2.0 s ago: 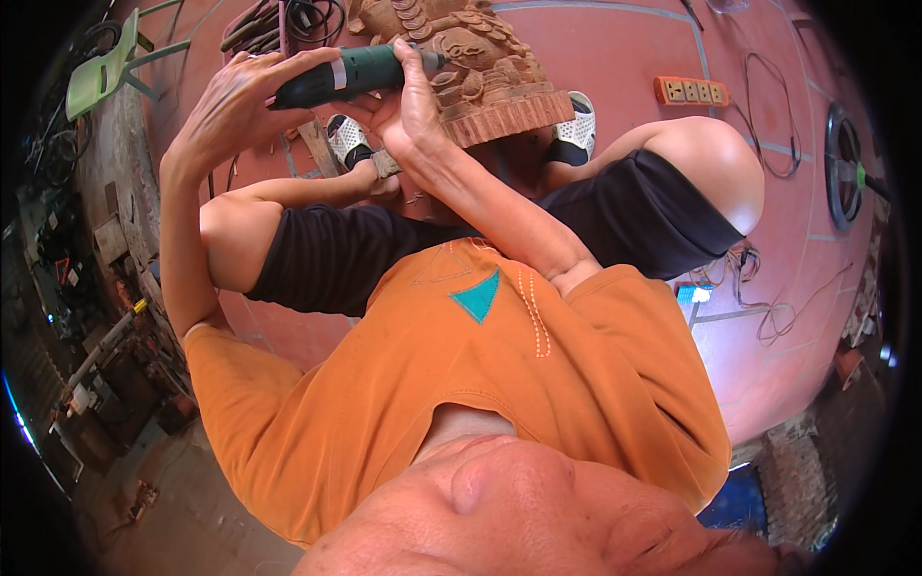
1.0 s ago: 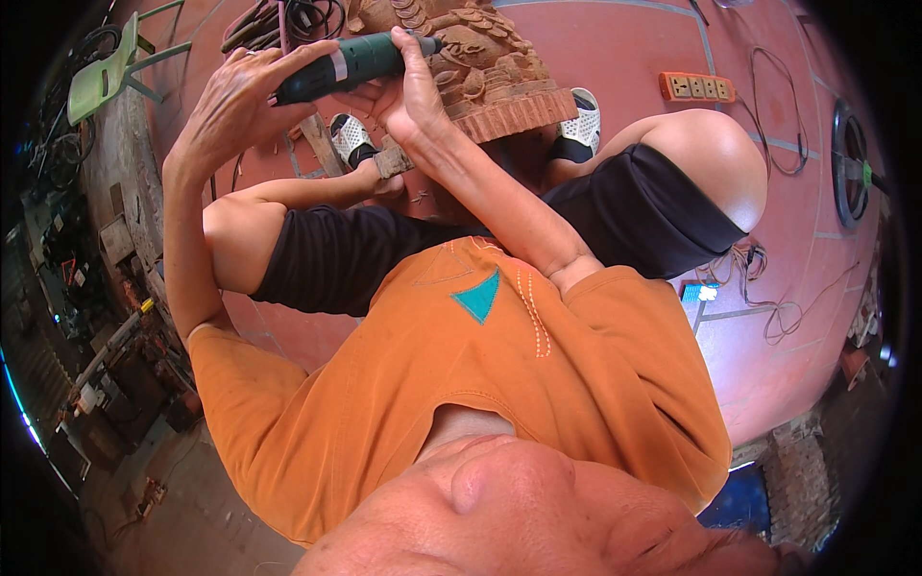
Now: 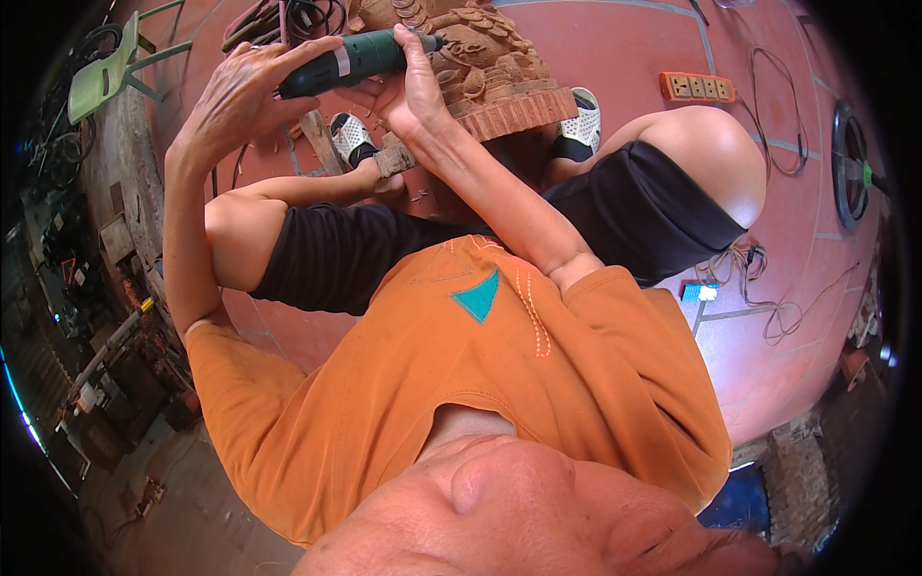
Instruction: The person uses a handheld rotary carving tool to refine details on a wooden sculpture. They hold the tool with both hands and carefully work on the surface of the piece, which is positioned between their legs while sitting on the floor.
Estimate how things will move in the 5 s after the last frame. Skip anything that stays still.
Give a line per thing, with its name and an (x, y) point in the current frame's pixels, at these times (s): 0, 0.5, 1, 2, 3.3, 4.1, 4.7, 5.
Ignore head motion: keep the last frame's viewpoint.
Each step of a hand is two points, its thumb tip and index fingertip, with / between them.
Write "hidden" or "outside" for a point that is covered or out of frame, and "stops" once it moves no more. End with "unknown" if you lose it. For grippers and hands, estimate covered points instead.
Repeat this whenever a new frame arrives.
right hand: (405, 25)/(369, 41) (394, 31)/(365, 39) (391, 32)/(361, 43) (387, 35)/(355, 51) (395, 33)/(362, 49) stops

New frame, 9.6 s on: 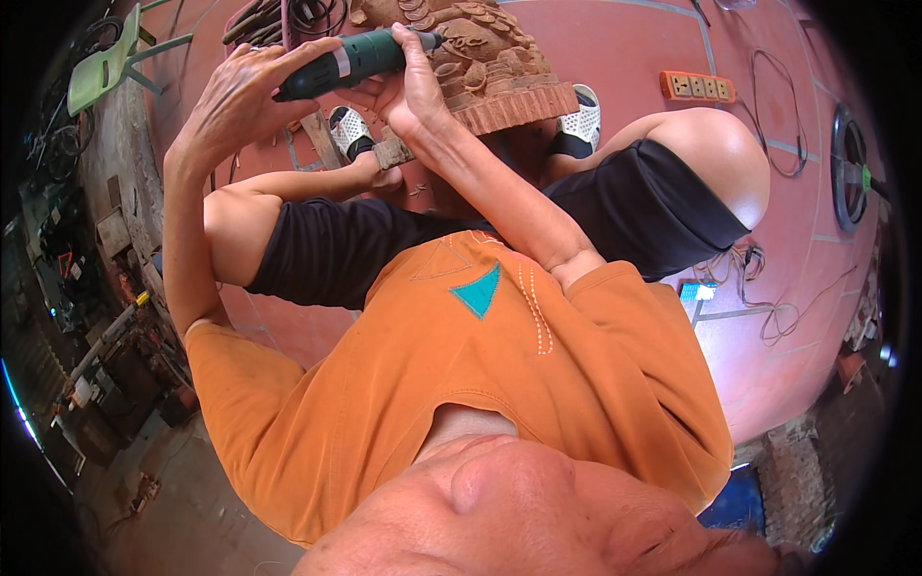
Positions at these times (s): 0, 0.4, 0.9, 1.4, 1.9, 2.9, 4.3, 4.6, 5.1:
green rotary carving tool: (357, 59) (358, 55) (363, 51) (360, 54) (356, 58) (363, 57) (370, 51) stops
left hand: (298, 106)/(336, 39) (297, 103)/(334, 35) (300, 99)/(340, 31) (299, 100)/(338, 33) (299, 100)/(334, 36) (296, 105)/(336, 38) (301, 99)/(344, 32) (304, 97)/(348, 30) (311, 93)/(355, 29)
right hand: (399, 28)/(372, 35) (398, 24)/(370, 32) (406, 21)/(373, 31) (401, 23)/(371, 33) (400, 26)/(375, 31) (402, 28)/(376, 34) (414, 22)/(380, 31) (418, 22)/(384, 30) (422, 22)/(389, 30)

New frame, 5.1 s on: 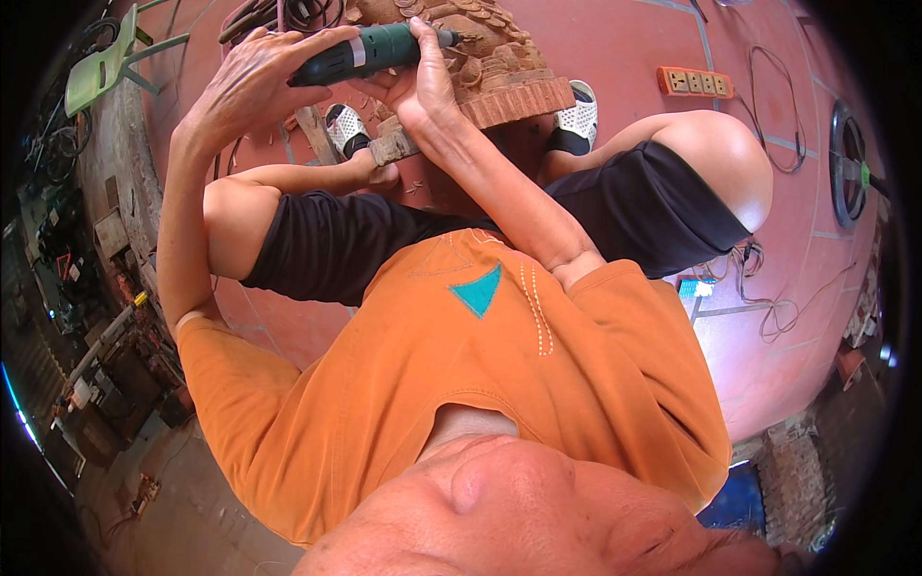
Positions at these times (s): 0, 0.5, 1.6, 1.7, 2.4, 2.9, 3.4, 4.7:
green rotary carving tool: (373, 50) (367, 51) (366, 55) (366, 54) (363, 55) (363, 54) (364, 54) (344, 64)
left hand: (308, 92)/(351, 28) (300, 100)/(341, 30) (297, 99)/(341, 32) (297, 100)/(341, 33) (297, 100)/(342, 31) (298, 101)/(341, 31) (298, 101)/(341, 32) (288, 108)/(318, 40)
right hand: (417, 21)/(385, 30) (411, 22)/(378, 31) (409, 26)/(378, 33) (408, 26)/(377, 33) (406, 27)/(377, 31) (404, 26)/(378, 31) (406, 25)/(377, 31) (387, 30)/(361, 42)

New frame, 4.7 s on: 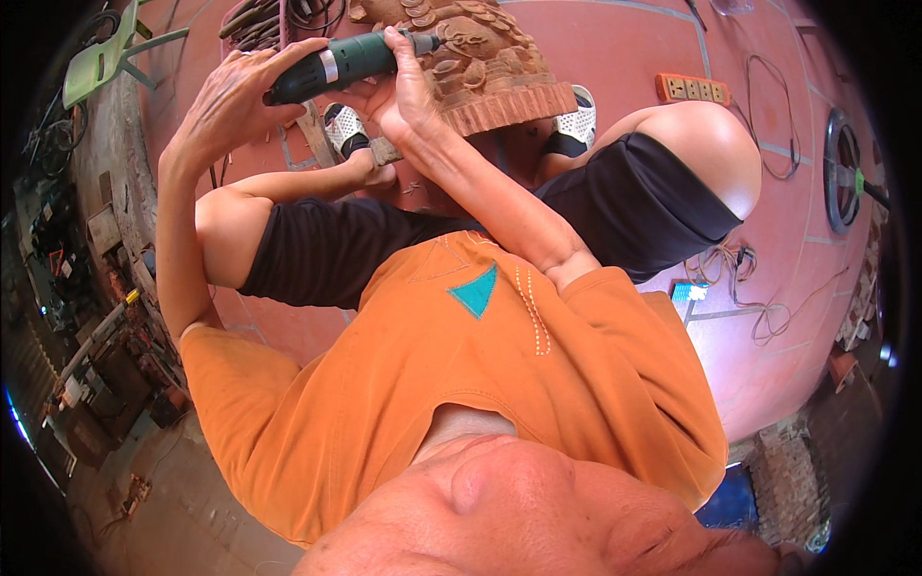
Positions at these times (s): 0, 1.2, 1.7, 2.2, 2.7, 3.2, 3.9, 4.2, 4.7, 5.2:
green rotary carving tool: (350, 62) (350, 67) (345, 73) (347, 78) (351, 78) (350, 80) (344, 85) (339, 88) (336, 94) (335, 96)
left hand: (291, 105)/(325, 36) (290, 108)/(325, 42) (290, 117)/(323, 48) (289, 122)/(324, 56) (287, 125)/(328, 54) (292, 116)/(331, 54) (282, 131)/(320, 63) (277, 136)/(318, 66) (275, 145)/(316, 71) (275, 147)/(316, 74)
right hand: (395, 29)/(368, 40) (391, 32)/(360, 48) (386, 39)/(358, 54) (386, 47)/(362, 59) (391, 47)/(365, 60) (392, 47)/(365, 62) (381, 52)/(357, 67) (377, 55)/(352, 71) (373, 60)/(350, 76) (373, 62)/(351, 79)

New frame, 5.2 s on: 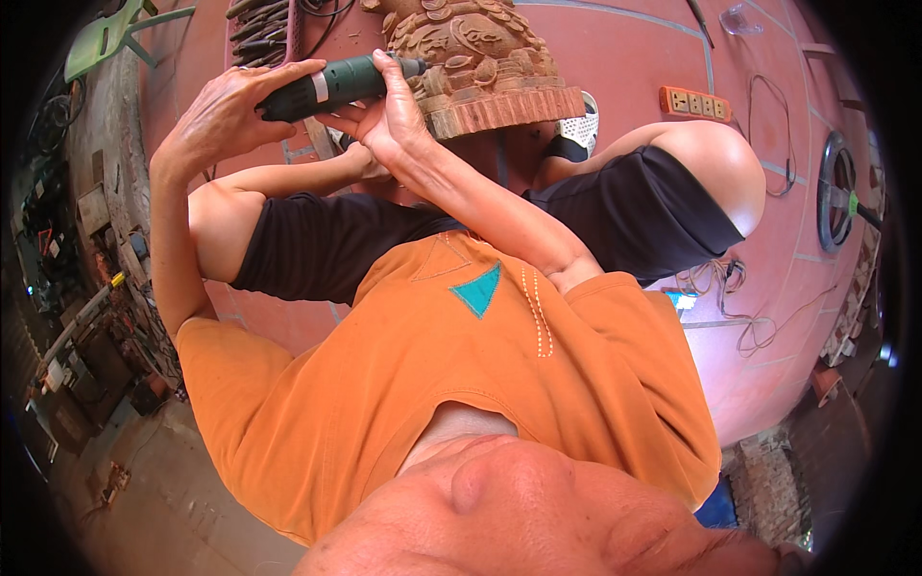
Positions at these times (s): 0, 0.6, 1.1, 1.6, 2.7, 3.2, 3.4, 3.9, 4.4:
green rotary carving tool: (339, 84) (344, 81) (350, 75) (353, 71) (353, 72) (348, 78) (349, 78) (338, 84) (335, 83)
left hand: (273, 133)/(322, 59) (276, 127)/(326, 57) (283, 116)/(334, 49) (285, 115)/(335, 46) (286, 116)/(336, 48) (279, 124)/(329, 53) (278, 124)/(327, 55) (272, 129)/(320, 58) (269, 128)/(312, 57)
right hand: (381, 52)/(355, 67) (389, 50)/(359, 67) (396, 47)/(366, 62) (398, 43)/(369, 56) (399, 43)/(370, 57) (394, 47)/(365, 63) (393, 49)/(363, 66) (382, 53)/(355, 70) (381, 51)/(353, 65)

